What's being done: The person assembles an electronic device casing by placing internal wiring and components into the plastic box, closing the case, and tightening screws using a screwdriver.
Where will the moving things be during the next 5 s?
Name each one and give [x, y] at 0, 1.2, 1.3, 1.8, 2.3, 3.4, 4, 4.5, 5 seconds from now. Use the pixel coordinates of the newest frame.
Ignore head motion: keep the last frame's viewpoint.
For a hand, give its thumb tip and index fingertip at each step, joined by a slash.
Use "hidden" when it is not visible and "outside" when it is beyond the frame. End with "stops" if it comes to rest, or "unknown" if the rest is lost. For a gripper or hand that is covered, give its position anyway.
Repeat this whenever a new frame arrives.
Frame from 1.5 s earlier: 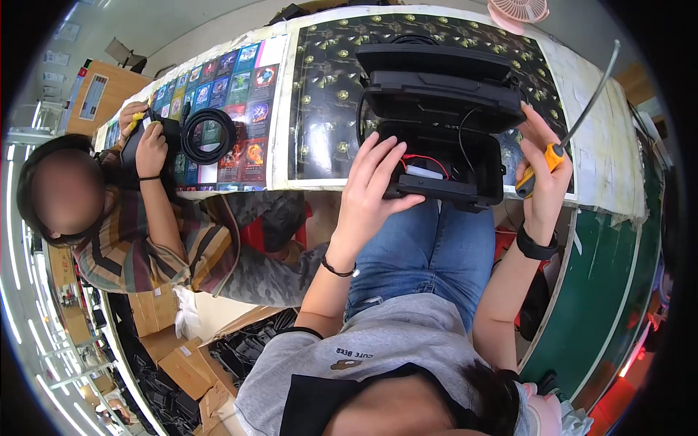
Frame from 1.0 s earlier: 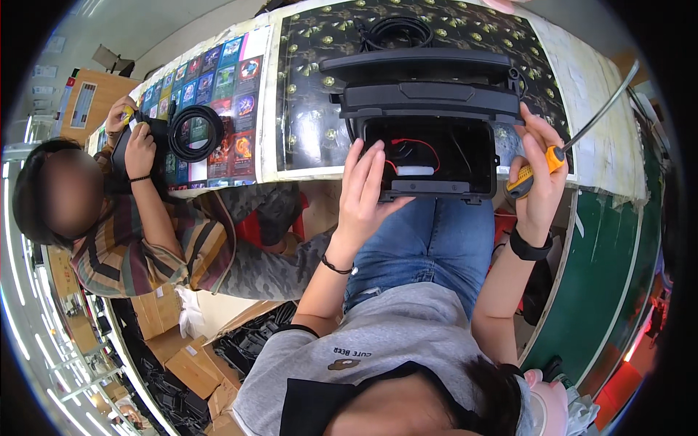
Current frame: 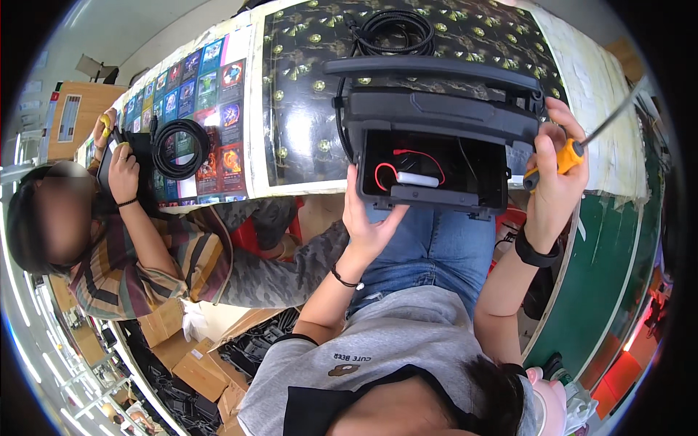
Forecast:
black plastic case: [436, 138] [432, 125] [433, 127] [433, 130] [435, 128] [432, 129] [422, 116] [454, 104] [444, 113]
orange-handled screwdriver: [574, 152] [539, 130] [539, 133] [537, 133] [538, 133] [518, 169] [491, 52] [508, 49] [556, 140]
left hand: [405, 202]/[346, 165] [407, 158]/[364, 128] [404, 158]/[367, 133] [404, 160]/[362, 118] [404, 156]/[365, 104] [406, 154]/[375, 130] [401, 127]/[377, 101] [454, 49]/[458, 18] [414, 66]/[428, 30]
right hand: [533, 131]/[552, 111] [509, 112]/[520, 130] [508, 119]/[520, 136] [506, 119]/[518, 134] [508, 117]/[517, 132] [493, 159]/[498, 134] [478, 45]/[485, 36] [498, 41]/[505, 35] [537, 120]/[541, 108]

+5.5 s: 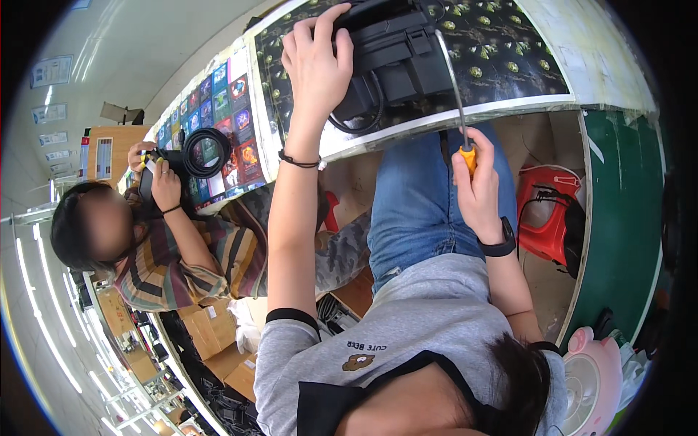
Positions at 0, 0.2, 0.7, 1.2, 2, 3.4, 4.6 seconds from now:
black plastic case: [387, 60] [383, 57] [396, 69] [391, 59] [364, 52] [371, 49] [357, 60]
orange-handled screwdriver: [467, 152] [483, 144] [475, 133] [470, 142] [447, 148] [423, 176] [487, 154]
left hand: [346, 33]/[345, 15] [335, 5]/outside [372, 22]/[362, 9] [357, 21]/[343, 19] [298, 30]/[300, 26] [313, 42]/[303, 28] [352, 70]/[288, 29]
right hand: [456, 157]/[466, 130] [470, 148]/[482, 123] [466, 138]/[473, 113] [462, 148]/[468, 122] [454, 161]/[447, 131] [432, 188]/[420, 156] [496, 160]/[482, 128]

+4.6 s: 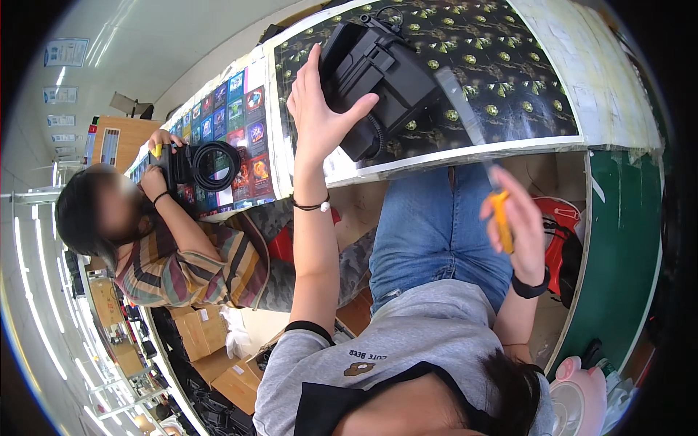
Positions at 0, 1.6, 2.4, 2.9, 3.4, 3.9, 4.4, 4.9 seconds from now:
black plastic case: [376, 85] [279, 88] [277, 104] stops
orange-handled screwdriver: [496, 194] [475, 90] stops
coiled black cable: [372, 40] [372, 40] [314, 43] stops
left hand: [374, 99]/[315, 48] [335, 84]/[324, 63] [356, 36]/[364, 30] [409, 52]/[417, 51] [402, 48]/[408, 48] [392, 46]/[398, 45] [395, 46]/[400, 45] [402, 46]/[406, 47]

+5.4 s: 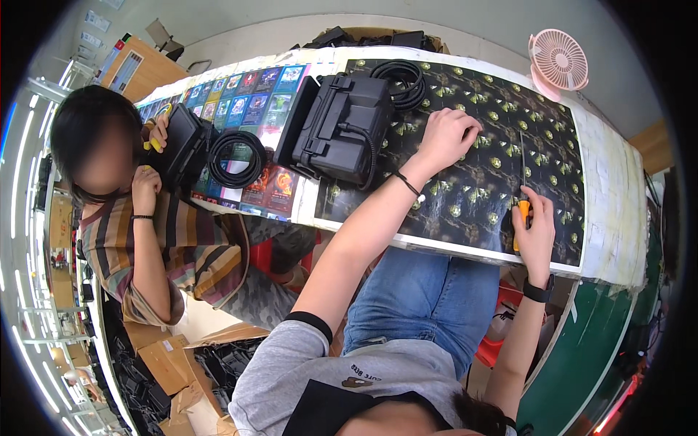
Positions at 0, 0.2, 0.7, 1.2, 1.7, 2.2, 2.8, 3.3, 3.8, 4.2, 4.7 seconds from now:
orange-handled screwdriver: [523, 201] [516, 205] [525, 114] [492, 109] [489, 112] [505, 123] stops
left hand: [475, 129]/[476, 129] [476, 130]/[477, 129] [486, 134]/[486, 129] [487, 161]/[486, 114] [503, 131]/[495, 116] [506, 135]/[503, 147] [506, 135]/[506, 155] stops
right hand: [520, 211]/[527, 188] [515, 220]/[516, 188] [523, 127]/[538, 105] [488, 120]/[491, 108] [483, 123]/[486, 106] [497, 124]/[486, 110] [498, 125]/[481, 125] stops

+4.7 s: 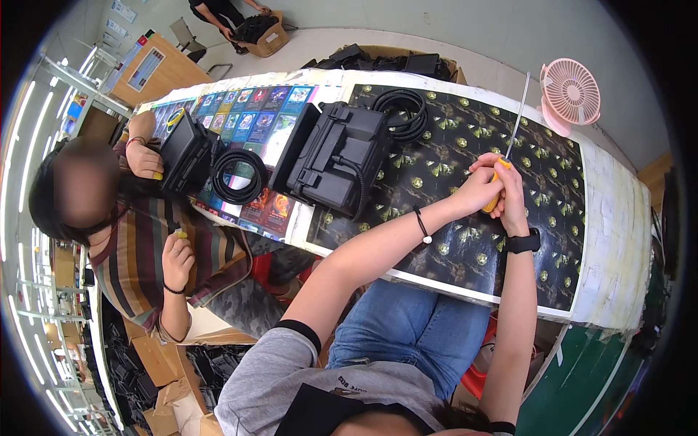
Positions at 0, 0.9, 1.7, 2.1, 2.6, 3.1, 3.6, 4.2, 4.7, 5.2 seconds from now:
orange-handled screwdriver: [505, 162] [508, 154] [526, 154] [605, 227] [640, 315] [646, 300] [644, 317] hidden [636, 302] [523, 258]
black plastic case: hidden hidden hidden hidden hidden hidden [656, 291] [647, 315] [646, 310] [574, 261]
left hand: [505, 173]/[505, 194] [497, 179]/[497, 152] [568, 313]/[580, 356] [558, 319]/[595, 322] [607, 315]/[629, 309] [604, 279]/[622, 267] [566, 254]/[580, 239] [557, 252]/[564, 249] [530, 280]/[542, 266] [446, 278]/[452, 256]
right hand: [499, 161]/[481, 158] [505, 149]/[493, 148] [523, 147]/[514, 151] [610, 221]/[608, 212] [643, 304]/[644, 302] [645, 295]/[649, 292] [647, 306]/[647, 308] unknown

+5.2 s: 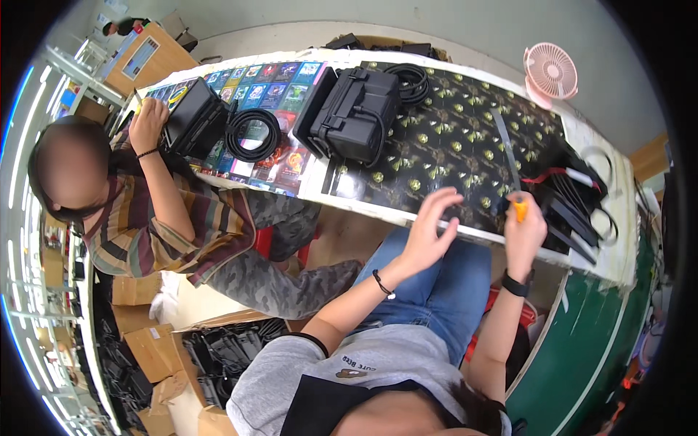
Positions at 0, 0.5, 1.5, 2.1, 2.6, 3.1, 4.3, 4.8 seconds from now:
orange-handled screwdriver: [519, 204] [525, 240] [557, 249] [536, 271] [532, 270] [530, 274] [527, 273] [541, 269]
black plastic case: [565, 202] [460, 176] [509, 189] [501, 198] stops
coiled black cable: [569, 194] [463, 170] [510, 189] [498, 227] [450, 138] [401, 135] stops
white component with red wires: [578, 177] [463, 182] [531, 210] [510, 262] [510, 262] [510, 262] [487, 205] [504, 238]
left hand: [454, 221]/[458, 198] [414, 206]/[403, 177] [474, 238]/[464, 209] [475, 233]/[487, 197] [428, 169]/[436, 155] [408, 222]/[410, 201] [439, 207]/[458, 193] [484, 262]/[492, 230]
right hand: [515, 210]/[516, 199] [509, 227]/[509, 223] [558, 238]/[551, 231] [527, 265]/[532, 256] [523, 262]/[524, 256] [524, 266]/[527, 256] [521, 266]/[525, 252] [546, 259]/[541, 254]

